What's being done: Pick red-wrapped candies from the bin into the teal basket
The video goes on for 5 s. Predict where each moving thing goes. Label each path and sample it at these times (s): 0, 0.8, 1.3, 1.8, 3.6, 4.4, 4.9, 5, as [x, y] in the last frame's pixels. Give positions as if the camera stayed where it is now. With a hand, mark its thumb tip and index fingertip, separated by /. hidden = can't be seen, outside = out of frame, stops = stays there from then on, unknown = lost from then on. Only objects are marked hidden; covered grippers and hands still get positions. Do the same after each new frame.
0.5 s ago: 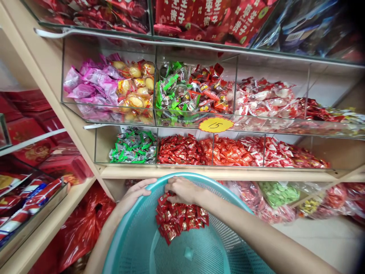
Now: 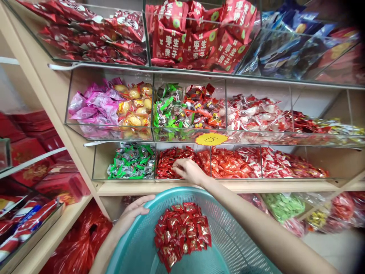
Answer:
teal plastic basket: [188, 250] [193, 252] [193, 259] [195, 261] stops
red-wrapped candy: hidden [182, 166] [179, 182] [190, 197] [204, 215] [215, 232] [208, 227] [208, 226]
right hand: [174, 170]/[173, 171] [183, 168]/[180, 164] [181, 186]/[180, 183] [193, 200]/[192, 197] [207, 217]/[204, 217] [220, 236]/[220, 232] [213, 233]/[214, 227] [212, 232]/[214, 226]

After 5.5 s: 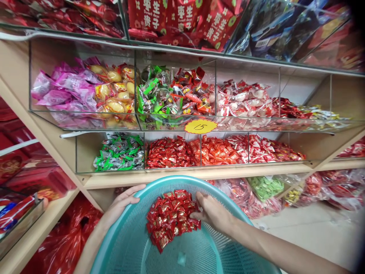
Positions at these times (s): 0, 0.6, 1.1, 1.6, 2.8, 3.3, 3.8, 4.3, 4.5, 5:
red-wrapped candy: hidden hidden hidden [183, 152] [198, 196] [200, 199] [198, 201] [194, 200] stops
right hand: [194, 213]/[197, 206] [179, 158]/[181, 155] [176, 156]/[180, 152] [182, 159]/[184, 154] [205, 197]/[203, 196] [204, 201]/[204, 200] [203, 203]/[201, 201] [199, 200]/[197, 202] [199, 199]/[195, 201] [192, 182]/[193, 185]

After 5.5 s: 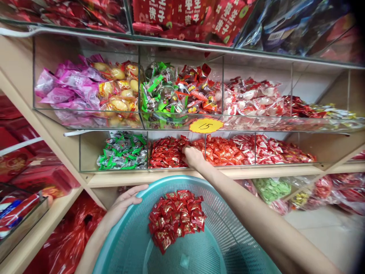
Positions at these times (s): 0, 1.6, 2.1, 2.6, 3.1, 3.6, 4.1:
teal plastic basket: [186, 241] [184, 244] [183, 240] [182, 232] [184, 237] [187, 241] [189, 244]
red-wrapped candy: [184, 151] hidden [163, 197] stops
red-wrapped candy: hidden hidden hidden hidden [176, 153] [179, 152] [192, 190]

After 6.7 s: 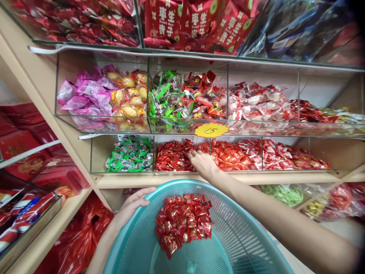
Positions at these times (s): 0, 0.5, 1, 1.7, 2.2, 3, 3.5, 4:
red-wrapped candy: hidden hidden [189, 162] [187, 160] [184, 194] [186, 196] [186, 196] hidden
red-wrapped candy: hidden hidden hidden hidden hidden [189, 161] [189, 158] [197, 194]
right hand: [194, 159]/[191, 158] [192, 166]/[189, 163] [189, 169]/[190, 168] [191, 166]/[187, 158] [189, 199]/[182, 192] [196, 168]/[189, 168] [192, 165]/[186, 157] [201, 196]/[197, 195]

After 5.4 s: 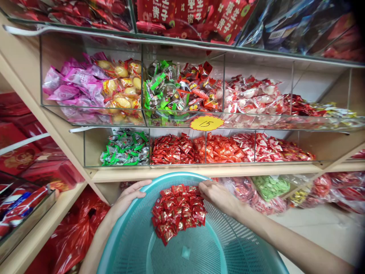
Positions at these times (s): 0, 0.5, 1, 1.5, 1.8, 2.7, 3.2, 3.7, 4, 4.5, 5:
teal plastic basket: [188, 237] [188, 236] [188, 234] [185, 234] [186, 237] [188, 244] [189, 247] [189, 244] [188, 243] [188, 240] [188, 239]
red-wrapped candy: hidden hidden hidden hidden [178, 151] [170, 215] [150, 258] [147, 253] [149, 253] [147, 249] [147, 249]
right hand: [204, 190]/[204, 197] [202, 193]/[203, 196] [179, 158]/[178, 157] [176, 158]/[175, 154] [181, 157]/[179, 155] [180, 215]/[173, 214] [158, 252]/[160, 254] [151, 252]/[155, 248] [150, 252]/[154, 247] [154, 222]/[157, 220] [185, 158]/[177, 157]

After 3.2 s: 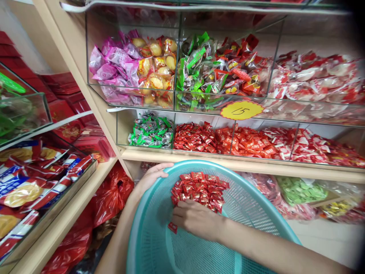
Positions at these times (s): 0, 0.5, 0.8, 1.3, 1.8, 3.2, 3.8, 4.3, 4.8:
teal plastic basket: [208, 226] [207, 223] [207, 222] [207, 220] [207, 219] [208, 222] [207, 222] [208, 220] [208, 219]
red-wrapped candy: [173, 226] [169, 222] [171, 222] [175, 217] stops
red-wrapped candy: hidden hidden hidden hidden [201, 144] [193, 146] [166, 220] [168, 219] [170, 213]
right hand: [177, 224]/[179, 225] [170, 222]/[173, 220] [170, 222]/[173, 220] [177, 198]/[178, 197] [207, 146]/[198, 144] [193, 151]/[188, 148] [170, 217]/[173, 216] [170, 216]/[174, 215] [183, 175]/[179, 173]

